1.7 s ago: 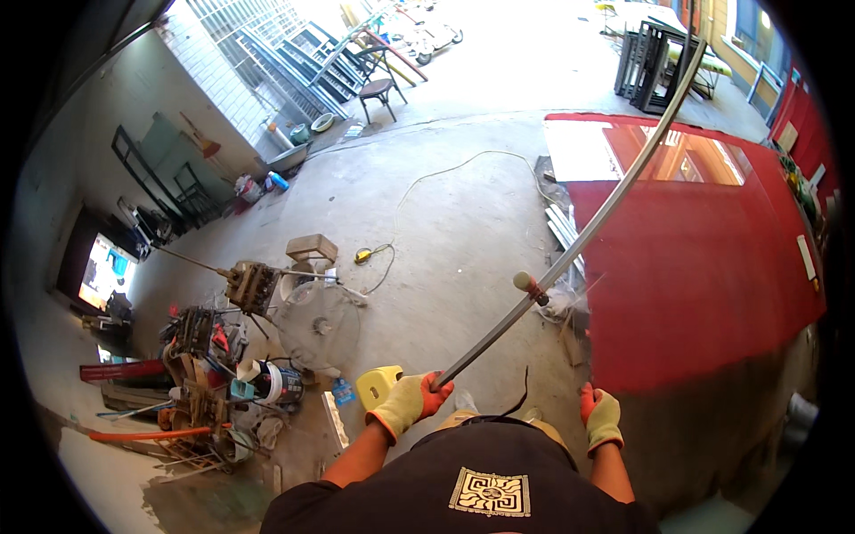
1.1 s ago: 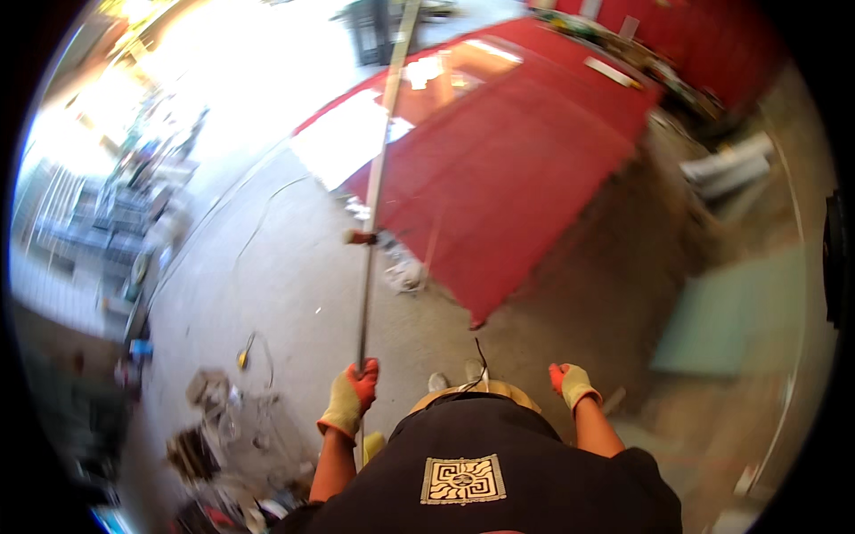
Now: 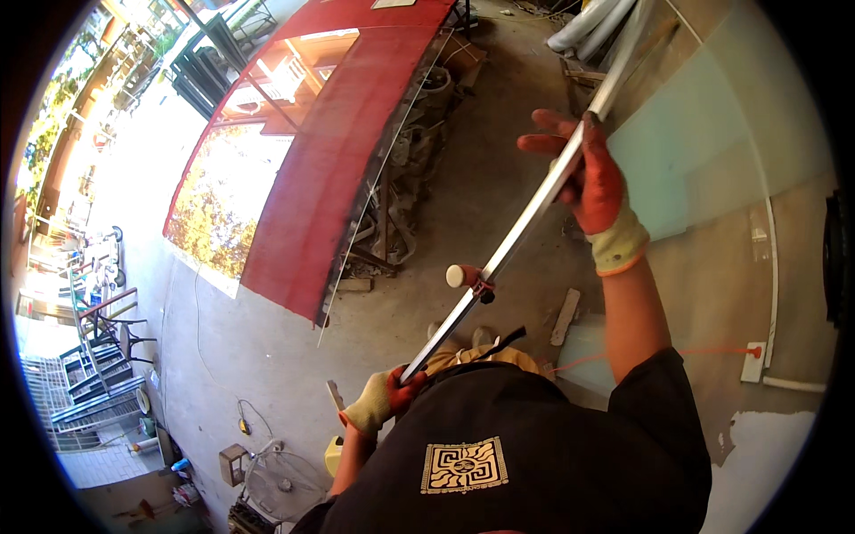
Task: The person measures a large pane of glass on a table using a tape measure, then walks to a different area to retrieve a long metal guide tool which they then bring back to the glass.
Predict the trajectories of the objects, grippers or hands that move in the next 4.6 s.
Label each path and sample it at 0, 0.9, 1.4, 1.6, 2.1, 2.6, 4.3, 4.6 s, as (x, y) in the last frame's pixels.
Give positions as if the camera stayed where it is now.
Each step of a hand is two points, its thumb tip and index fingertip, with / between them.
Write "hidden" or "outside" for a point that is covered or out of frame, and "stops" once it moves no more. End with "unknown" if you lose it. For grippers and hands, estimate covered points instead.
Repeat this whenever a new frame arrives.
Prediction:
long metal T-shaped glass cutter guide: (505, 251) (609, 187) (624, 94) (624, 94) (651, 128) (667, 179) hidden hidden
yellow tape measure: hidden hidden hidden outside outside outside hidden (480, 29)
left hand: (424, 377)/(419, 370) (494, 228)/(502, 217) (480, 169)/(475, 167) (442, 231)/(435, 237) (448, 143)/(444, 146) (468, 32)/(462, 35) (439, 5)/outside outside
right hand: (595, 114)/(543, 118) (732, 106)/(720, 121) (653, 82)/(646, 93) (645, 82)/(640, 93) (685, 111)/(681, 116) (710, 166)/(706, 184) (548, 33)/(549, 37) (493, 2)/(485, 14)

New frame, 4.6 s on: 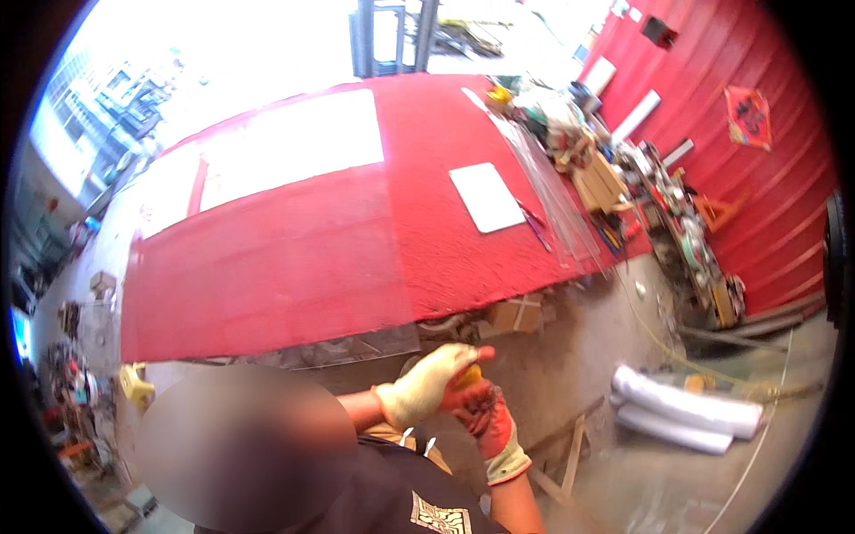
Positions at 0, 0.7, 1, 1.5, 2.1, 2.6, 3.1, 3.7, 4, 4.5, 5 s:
yellow tape measure: (466, 378) (281, 416) (197, 437) (143, 418) (116, 397) (106, 352) (94, 297) (103, 232) (109, 211) (103, 183) (99, 167)
left hand: (487, 383)/(493, 352) (217, 429)/(215, 409) (154, 440)/(155, 425) (118, 421)/(121, 414) (93, 397)/(95, 393) (68, 345)/(68, 340) (63, 296)/(65, 294) (67, 221)/(69, 216) (70, 200)/(75, 201) (88, 164)/(95, 167) (93, 146)/(97, 149)
right hand: (503, 395)/(480, 384) (224, 411)/(222, 411) (143, 439)/(146, 431) (103, 418)/(109, 418) (90, 397)/(93, 395) (87, 352)/(96, 353) (76, 294)/(83, 298) (93, 230)/(96, 234) (92, 200)/(96, 205) (91, 167)/(91, 170) (97, 147)/(97, 150)

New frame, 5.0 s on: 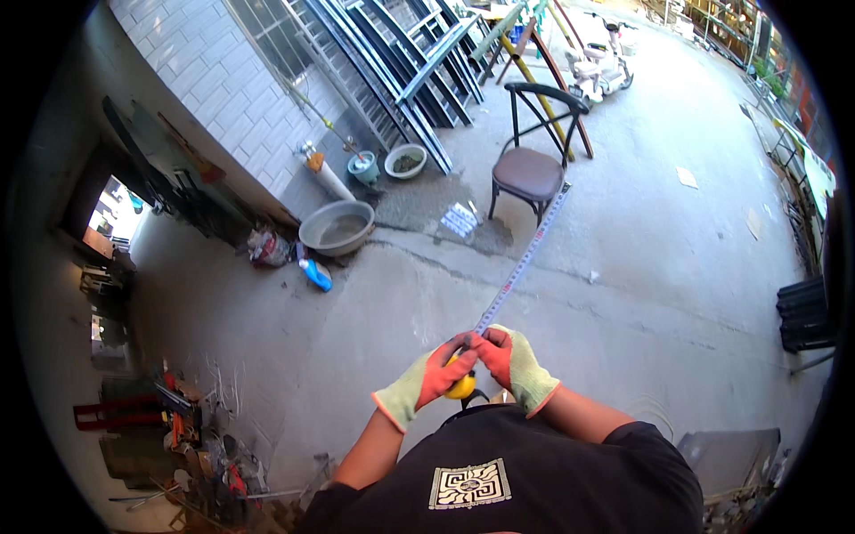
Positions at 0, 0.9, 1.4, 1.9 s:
yellow tape measure: (460, 383) (375, 189) (374, 141) (387, 102)
left hand: (476, 352)/(477, 346) (383, 172)/(390, 184) (376, 129)/(382, 137) (393, 93)/(396, 100)
right hand: (474, 335)/(468, 338) (467, 111)/(463, 120) (441, 98)/(444, 105) (461, 54)/(463, 54)

